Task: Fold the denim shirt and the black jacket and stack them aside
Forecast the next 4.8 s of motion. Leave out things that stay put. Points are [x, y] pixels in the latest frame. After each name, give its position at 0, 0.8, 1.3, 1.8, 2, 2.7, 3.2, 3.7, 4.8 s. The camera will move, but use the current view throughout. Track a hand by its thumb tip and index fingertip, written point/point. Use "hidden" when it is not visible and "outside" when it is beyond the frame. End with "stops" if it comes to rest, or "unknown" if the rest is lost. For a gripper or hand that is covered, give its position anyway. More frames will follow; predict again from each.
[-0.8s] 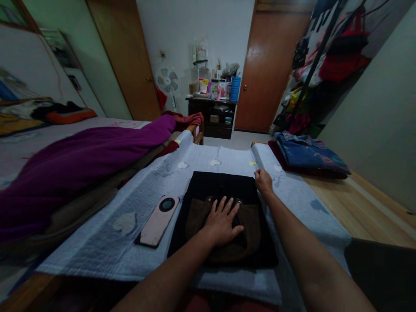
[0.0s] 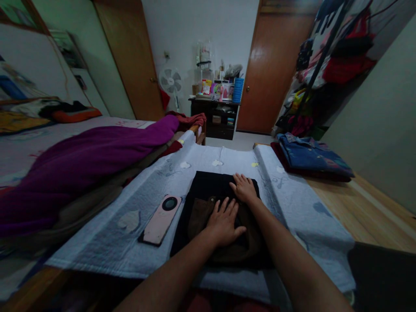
left hand: [246, 229]/[240, 205] [230, 209]/[230, 192] [230, 210]/[229, 193] [224, 203]/[225, 189] [225, 196]/[221, 184] [217, 177]/[212, 173] [208, 183]/[208, 175] [218, 213]/[216, 195] [214, 241]/[217, 222]
right hand: [231, 184]/[233, 176] [233, 189]/[238, 179] [246, 190]/[251, 184] [228, 212]/[232, 197] [227, 213]/[231, 197] [227, 213]/[231, 197] [227, 214]/[231, 197] [231, 211]/[235, 196] [244, 232]/[241, 216]

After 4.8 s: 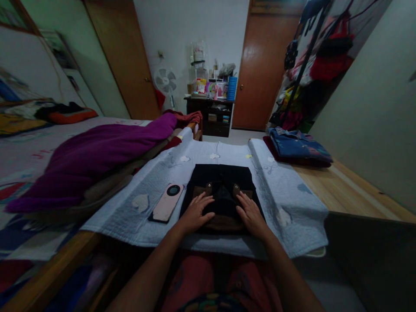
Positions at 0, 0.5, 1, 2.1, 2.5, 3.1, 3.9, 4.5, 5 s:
left hand: [213, 214]/[215, 201] [213, 231]/[216, 220] [214, 220]/[216, 217] [212, 214]/[218, 208] [214, 213]/[213, 198] [195, 195]/[197, 187] [202, 186]/[200, 183] [201, 192]/[199, 179] [200, 179]/[202, 168]
right hand: [238, 207]/[236, 196] [240, 216]/[236, 208] [234, 218]/[231, 217] [245, 208]/[241, 197] [231, 209]/[233, 194] [250, 196]/[247, 191] [246, 185]/[248, 187] [246, 183]/[248, 180] [249, 182]/[253, 180]

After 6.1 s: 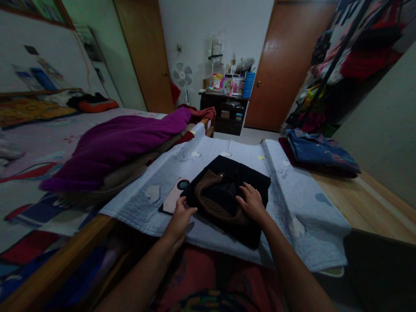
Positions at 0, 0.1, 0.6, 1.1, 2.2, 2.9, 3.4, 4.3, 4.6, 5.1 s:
left hand: [196, 207]/[187, 197] [195, 209]/[188, 199] [201, 207]/[198, 205] [213, 205]/[208, 201] [213, 207]/[212, 202] [201, 182]/[202, 177] [218, 156]/[223, 155] [238, 180]/[239, 173] [234, 174]/[237, 171] [229, 169]/[231, 163]
right hand: [237, 197]/[239, 188] [237, 197]/[239, 188] [238, 197]/[239, 188] [242, 188]/[241, 185] [239, 165]/[241, 168] [255, 167]/[255, 169] [258, 196]/[260, 188] [256, 194]/[256, 185] [246, 196]/[245, 189] [234, 176]/[235, 169]

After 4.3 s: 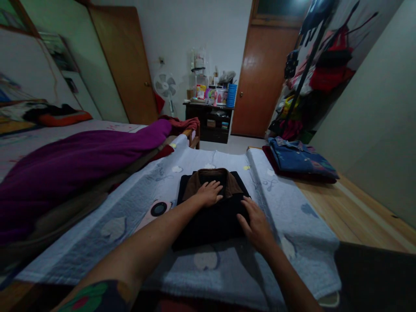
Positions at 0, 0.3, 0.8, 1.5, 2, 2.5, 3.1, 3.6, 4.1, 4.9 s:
left hand: [222, 197]/[223, 189] [218, 191]/[221, 186] [213, 185]/[215, 178] [214, 179]/[214, 174] [218, 186]/[216, 176] [218, 183]/[214, 173] [207, 177]/[205, 169] [214, 181]/[206, 173] [195, 202]/[186, 185] [192, 197]/[191, 189]
right hand: [240, 215]/[240, 204] [231, 217]/[230, 207] [218, 193]/[219, 184] [219, 195]/[218, 186] [224, 183]/[223, 174] [221, 187]/[224, 174] [222, 187]/[224, 174] [221, 187]/[224, 174] [240, 189]/[244, 181] [242, 191]/[245, 185]

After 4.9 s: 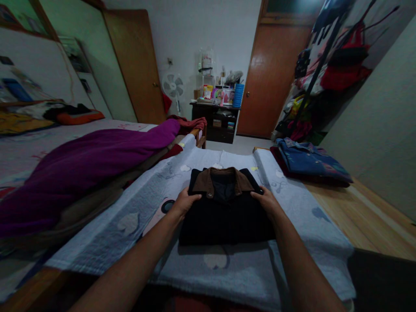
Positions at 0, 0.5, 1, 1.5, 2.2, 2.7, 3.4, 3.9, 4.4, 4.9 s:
black jacket with brown collar: [225, 205] [225, 221] stops
left hand: [202, 196]/[200, 188] [199, 206]/[198, 197] [224, 212]/[229, 208] [203, 211]/[218, 199] [213, 203]/[219, 201] [206, 198]/[213, 189] [219, 198]/[222, 196] [220, 188]/[221, 190] [216, 190]/[215, 176] [214, 184]/[213, 177]
right hand: [250, 192]/[253, 186] [257, 212]/[261, 204] [231, 210]/[232, 199] [227, 212]/[230, 203] [231, 217]/[220, 204] [227, 221]/[218, 216] [223, 222]/[216, 215] [224, 221]/[219, 216] [227, 205]/[229, 192] [224, 208]/[224, 195]

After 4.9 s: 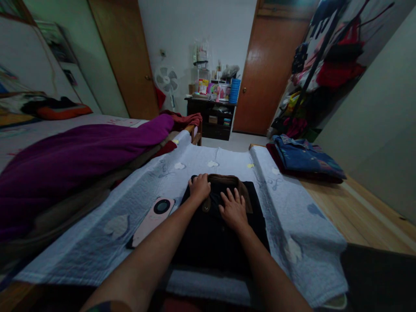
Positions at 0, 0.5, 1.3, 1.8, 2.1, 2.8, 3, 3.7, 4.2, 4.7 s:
left hand: [209, 182]/[209, 175] [220, 182]/[220, 176] [222, 184]/[226, 183] [224, 180]/[220, 180] [223, 179]/[217, 179] [223, 195]/[221, 181] stops
right hand: [220, 206]/[221, 193] [221, 206]/[222, 193] [224, 204]/[224, 194] [226, 205]/[225, 196] [225, 205]/[224, 196] [226, 206]/[225, 196] [227, 204]/[224, 196] [236, 180]/[237, 182] [230, 188]/[237, 176] [231, 187]/[237, 179]

